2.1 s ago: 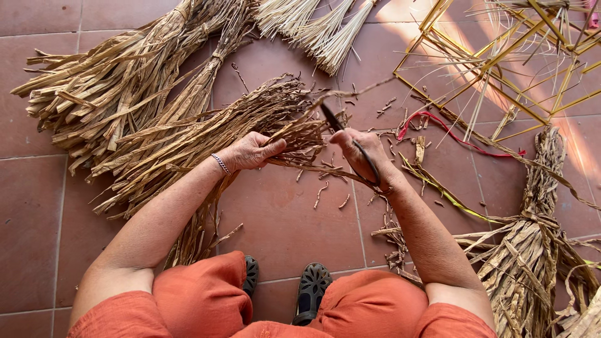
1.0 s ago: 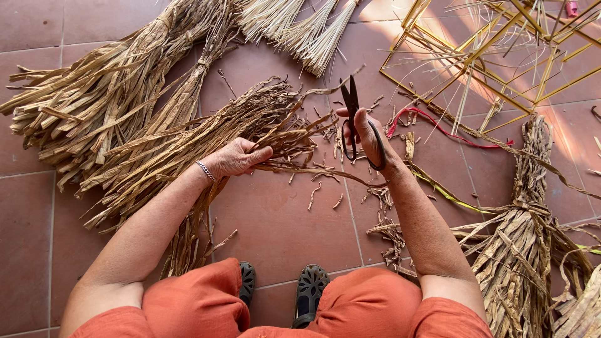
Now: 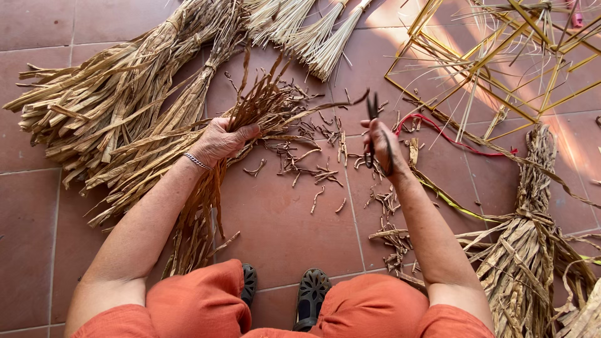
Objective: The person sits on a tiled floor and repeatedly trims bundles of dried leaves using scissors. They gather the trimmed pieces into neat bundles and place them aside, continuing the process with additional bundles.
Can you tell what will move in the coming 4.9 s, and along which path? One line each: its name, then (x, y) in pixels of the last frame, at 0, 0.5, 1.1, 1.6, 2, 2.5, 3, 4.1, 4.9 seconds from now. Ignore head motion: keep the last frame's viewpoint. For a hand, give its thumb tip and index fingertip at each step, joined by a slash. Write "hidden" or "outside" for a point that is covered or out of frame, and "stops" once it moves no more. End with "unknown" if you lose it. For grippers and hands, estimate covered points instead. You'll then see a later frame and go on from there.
black metal scissors: (375, 134) (353, 134) (316, 150) (307, 156) (318, 155) (309, 142) (306, 147) (310, 147) (312, 150)
left hand: (254, 127)/(253, 131) (255, 127)/(254, 135) (248, 120)/(246, 131) (250, 124)/(252, 140) (254, 131)/(252, 123) (257, 125)/(259, 130) (264, 134)/(261, 137) (266, 133)/(264, 127) (267, 135)/(266, 134)
right hand: (376, 119)/(361, 123) (346, 127)/(343, 125) (300, 160)/(319, 135) (290, 150)/(312, 151) (303, 158)/(315, 148) (296, 145)/(298, 129) (291, 152)/(301, 129) (294, 151)/(304, 127) (297, 150)/(301, 132)

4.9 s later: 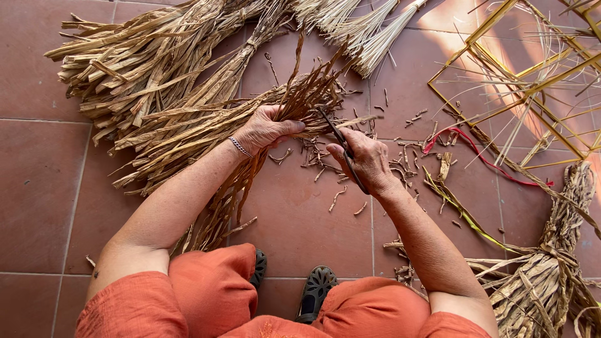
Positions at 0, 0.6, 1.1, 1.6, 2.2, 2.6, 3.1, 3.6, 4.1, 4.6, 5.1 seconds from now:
black metal scissors: (345, 148) (380, 143) (373, 158) (378, 151) (367, 131) (360, 125) (340, 119) (344, 133) (339, 188) (332, 195) (326, 206)
bundle of dried leaves: (263, 136) (194, 107) (13, 300) (175, 284) (176, 287) (151, 304) (13, 330) (37, 277) stops
bundle of dried leaves: hidden hidden hidden hidden hidden hidden hidden hidden (230, 141) (243, 138) (239, 144)
left hand: (302, 126)/(300, 124) (215, 38)/(207, 35) (99, 214)/(105, 222) (228, 243)/(211, 227) (210, 282)/(195, 262) (174, 288)/(161, 284) (18, 284)/outside (162, 177)/(153, 164) (255, 155)/(228, 111) (243, 147)/(236, 130) (245, 148)/(237, 143)
right hand: (330, 146)/(337, 128) (390, 122)/(370, 127) (376, 138)/(367, 147) (379, 133)/(376, 143) (366, 97)/(362, 105) (361, 102)/(357, 112) (339, 101)/(339, 110) (340, 120)/(340, 125) (332, 198)/(343, 184) (336, 203)/(339, 188) (334, 212)/(326, 199)

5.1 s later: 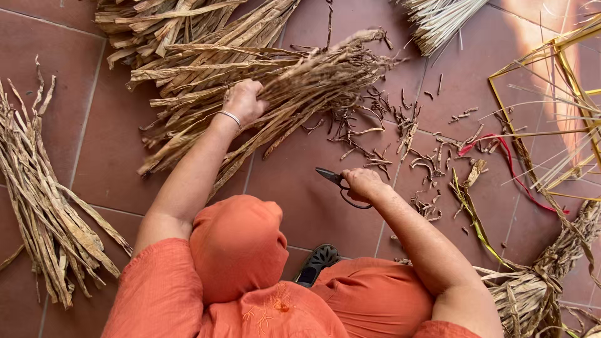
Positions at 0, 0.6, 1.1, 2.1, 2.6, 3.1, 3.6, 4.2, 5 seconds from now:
bundle of dried leaves: (268, 99) (270, 103) (326, 134) (515, 203) (505, 97) (453, 91) (364, 88) (359, 80) (329, 64)
left hand: (273, 106)/(265, 97) (272, 110)/(271, 99) (306, 157)/(295, 117) (272, 90)/(278, 47) (404, 143)/(438, 42) (410, 112)/(419, 88) (360, 132)/(367, 96) (362, 111)/(362, 47) (350, 72)/(351, 74)
right hand: (348, 192)/(343, 176) (319, 164)/(326, 152) (326, 117)/(325, 121) outside (525, 55)/(532, 52) (451, 65)/(459, 62) (334, 101)/(382, 44) (346, 77)/(352, 56) (335, 111)/(366, 58)

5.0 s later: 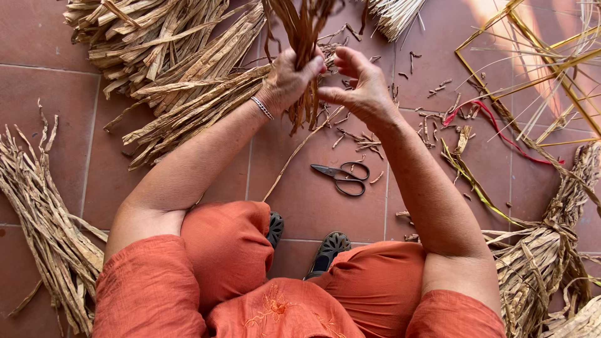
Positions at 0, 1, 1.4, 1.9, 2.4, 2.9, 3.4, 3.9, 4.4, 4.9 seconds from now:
black metal scissors: (342, 176) (342, 176) (342, 176) (338, 173) (338, 180) (394, 149) (380, 137) (403, 133) (411, 138) (408, 139)
bundle of dried leaves: (302, 56) (306, 79) (289, 67) (274, 90) (274, 93) (281, 94) (281, 96) (284, 100) (284, 106) (286, 114)
left hand: (322, 60)/(325, 62) (325, 32)/(321, 32) (314, 58)/(312, 64) (297, 99)/(295, 99) (307, 94)/(306, 97) (320, 91)/(318, 89) (318, 103)/(312, 104) (318, 113)/(312, 112) (318, 120)/(318, 117) (315, 130)/(318, 127)
right hand: (315, 95)/(334, 45) (281, 142)/(292, 139) (291, 177)/(291, 163) (337, 178)/(339, 166) (333, 185)/(338, 166) (405, 146)/(376, 137) (395, 131)/(359, 127) (406, 130)/(388, 112) (407, 136)/(399, 119) (397, 140)/(397, 119)

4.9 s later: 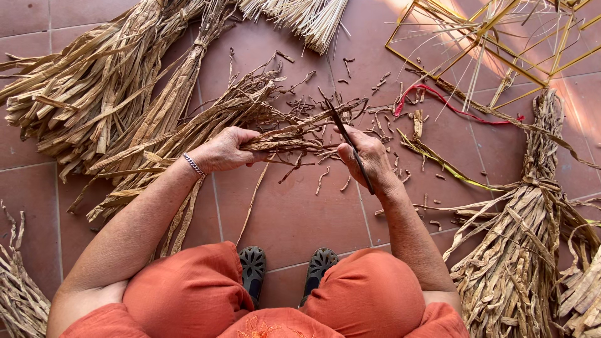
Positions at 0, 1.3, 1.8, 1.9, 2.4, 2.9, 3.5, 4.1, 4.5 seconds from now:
black metal scissors: (349, 144) (342, 147) (335, 128) (314, 127) (266, 136) (276, 125) (277, 128) (286, 118) (279, 128)
bundle of dried leaves: (235, 150) (230, 145) (223, 113) (221, 111) (222, 121) (225, 122) (223, 118) (223, 127) (219, 121)
left hand: (267, 158)/(270, 153) (262, 139)/(259, 149) (246, 94)/(247, 81) (241, 88)/(243, 78) (243, 89)/(251, 89) (249, 97)/(257, 93) (237, 89)/(246, 88) (245, 101)/(253, 99) (246, 99)/(249, 94)
right hand: (340, 147)/(340, 126) (341, 141)/(329, 144) (356, 111)/(327, 112) (335, 105)/(306, 113) (284, 111)/(268, 129) (289, 105)/(275, 118) (289, 109)/(280, 124) (297, 100)/(280, 111) (273, 130)/(293, 100)

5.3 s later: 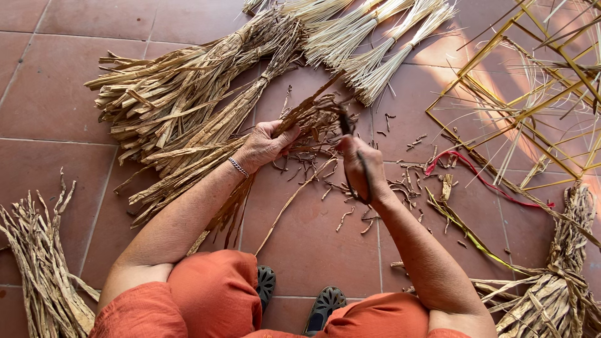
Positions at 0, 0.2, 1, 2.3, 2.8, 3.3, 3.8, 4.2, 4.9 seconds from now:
black metal scissors: (352, 150) (377, 146) (351, 158) (356, 155) (346, 161) (350, 164) (349, 162) (344, 167) (344, 163)
left hand: (297, 132)/(301, 136) (296, 127)/(301, 132) (298, 133)/(300, 125) (287, 122)/(293, 120) (298, 136)/(301, 136) (295, 137)/(297, 141) (299, 137)/(302, 141) (305, 146)/(312, 142) (304, 142)/(315, 140)
right hand: (346, 141)/(342, 152) (394, 122)/(365, 132) (341, 145)/(340, 154) (347, 147)/(339, 152) (341, 147)/(332, 157) (335, 161)/(338, 148) (332, 161)/(338, 144) (327, 159)/(337, 140) (332, 154)/(337, 150)

